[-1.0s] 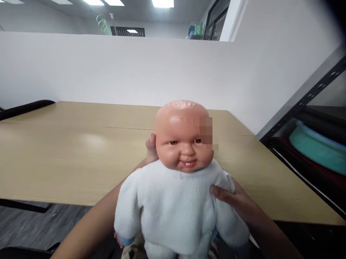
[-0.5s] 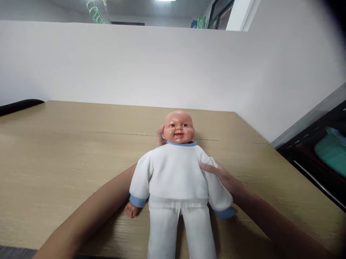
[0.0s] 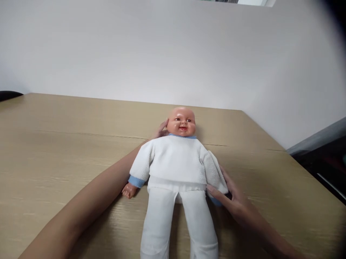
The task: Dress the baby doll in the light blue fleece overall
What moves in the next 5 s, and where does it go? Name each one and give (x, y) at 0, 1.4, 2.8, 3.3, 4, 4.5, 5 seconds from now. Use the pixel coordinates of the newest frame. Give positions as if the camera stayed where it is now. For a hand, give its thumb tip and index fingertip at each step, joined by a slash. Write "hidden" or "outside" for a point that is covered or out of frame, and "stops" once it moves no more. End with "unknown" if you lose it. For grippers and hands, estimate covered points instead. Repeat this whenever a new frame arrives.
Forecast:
baby doll in white outfit: (178, 176) (174, 165) (175, 172) stops
left hand: (165, 118)/(179, 124) (173, 114)/(180, 123) (160, 129)/(163, 128) unknown
right hand: (208, 182)/(212, 161) (206, 181)/(210, 163) (241, 188)/(244, 165) unknown

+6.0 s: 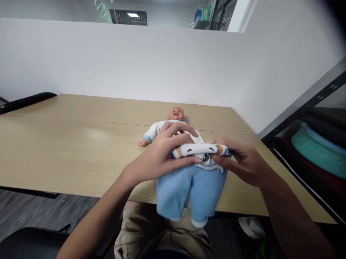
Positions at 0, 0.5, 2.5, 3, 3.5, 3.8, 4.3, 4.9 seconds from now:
light blue fleece overall: (192, 180) (184, 154) (183, 156) (175, 183) (176, 171) (174, 163) (172, 178) (172, 173)
left hand: (201, 161)/(194, 154) (191, 130)/(190, 124) (168, 147)/(172, 150) (171, 183)/(169, 171) (166, 170)/(164, 165) (164, 160)/(163, 156) (161, 174)/(161, 171) (160, 169)/(161, 165)
right hand: (209, 156)/(214, 159) (196, 147)/(187, 140) (181, 148)/(179, 156) (179, 176)/(184, 177) (178, 165)/(181, 164) (177, 157)/(181, 156) (171, 168)/(172, 166) (172, 170)/(169, 160)

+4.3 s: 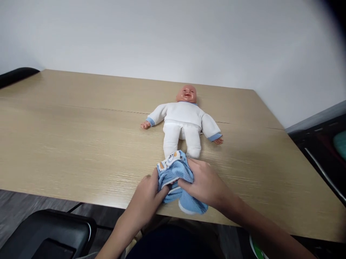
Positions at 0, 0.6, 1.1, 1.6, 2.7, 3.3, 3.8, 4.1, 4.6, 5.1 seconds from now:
light blue fleece overall: (179, 180) (179, 174) (180, 159) (191, 163) (197, 171) (201, 172) (203, 166) (205, 165) (204, 161) (204, 157)
left hand: (168, 182)/(167, 175) (166, 175)/(167, 168) (165, 156)/(167, 153) (174, 153)/(173, 137) (200, 169)/(192, 163) (204, 167)/(204, 164) (198, 165)/(195, 165) (194, 172)/(192, 172) (193, 173)/(189, 171) (191, 175)/(194, 167)
right hand: (181, 177)/(182, 174) (181, 177)/(178, 165) (182, 165)/(180, 154) (205, 165)/(195, 143) (212, 172)/(212, 172) (217, 176)/(210, 170) unknown

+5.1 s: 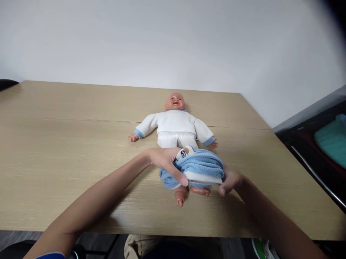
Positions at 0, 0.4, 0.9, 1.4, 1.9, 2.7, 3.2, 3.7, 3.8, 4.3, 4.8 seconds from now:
light blue fleece overall: (197, 168) (200, 170) (199, 190) (195, 192) (194, 185) (194, 174) (189, 173) (181, 170) (180, 167) (180, 167) (176, 166)
left hand: (184, 190)/(188, 179) (195, 178)/(194, 175) (189, 185)/(193, 172) (185, 188)/(193, 168) (187, 190)/(192, 164) (184, 183)/(187, 172) (186, 188)/(188, 166) (161, 164)/(162, 158) (162, 156)/(162, 152) (159, 154)/(160, 156) (157, 143)/(156, 142)
right hand: (218, 196)/(198, 176) (207, 175)/(203, 168) (203, 203)/(202, 196) (201, 199)/(199, 188) (197, 194)/(199, 182) (202, 183)/(200, 168) (204, 182)/(199, 166) (204, 153)/(201, 154) (200, 147)/(198, 149) (194, 145)/(193, 148) (195, 145)/(197, 147)

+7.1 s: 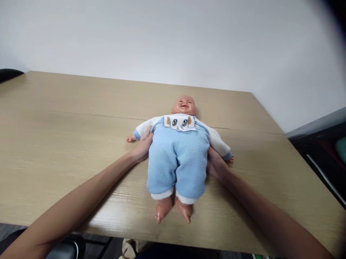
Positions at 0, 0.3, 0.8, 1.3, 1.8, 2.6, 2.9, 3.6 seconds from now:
baby doll in white outfit: (180, 135) (183, 139) (182, 141) (182, 141) (182, 142) (180, 142) stops
light blue fleece overall: (178, 155) (182, 159) (182, 162) (181, 160) (179, 162) (177, 162) (179, 164) (180, 161)
left hand: (160, 133)/(160, 131) (158, 132)/(159, 135) (161, 129)/(160, 132) (156, 127)/(158, 130) (153, 129)/(155, 127) (143, 132)/(146, 130) (147, 122)/(147, 127) (164, 115)/(161, 118)
right hand: (202, 142)/(198, 143) (208, 143)/(208, 143) (209, 136)/(210, 140) (192, 122)/(193, 130) (153, 126)/(149, 125) (163, 122)/(151, 121) (155, 124)/(158, 123) (166, 123)/(175, 121)

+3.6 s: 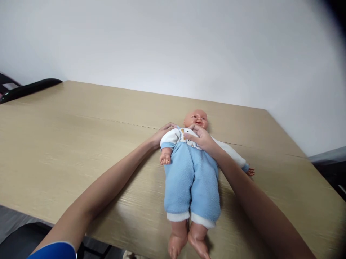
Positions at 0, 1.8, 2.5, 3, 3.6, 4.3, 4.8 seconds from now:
left hand: (179, 127)/(175, 129) (221, 146)/(219, 143) (224, 146)/(223, 144) (227, 140)/(217, 142) (217, 140)/(212, 141) (216, 138)/(214, 135) (208, 136)/(210, 132)
right hand: (182, 135)/(189, 133) (245, 159)/(251, 154) (223, 148)/(219, 143) (218, 147)/(217, 147) (224, 143)/(227, 150) unknown

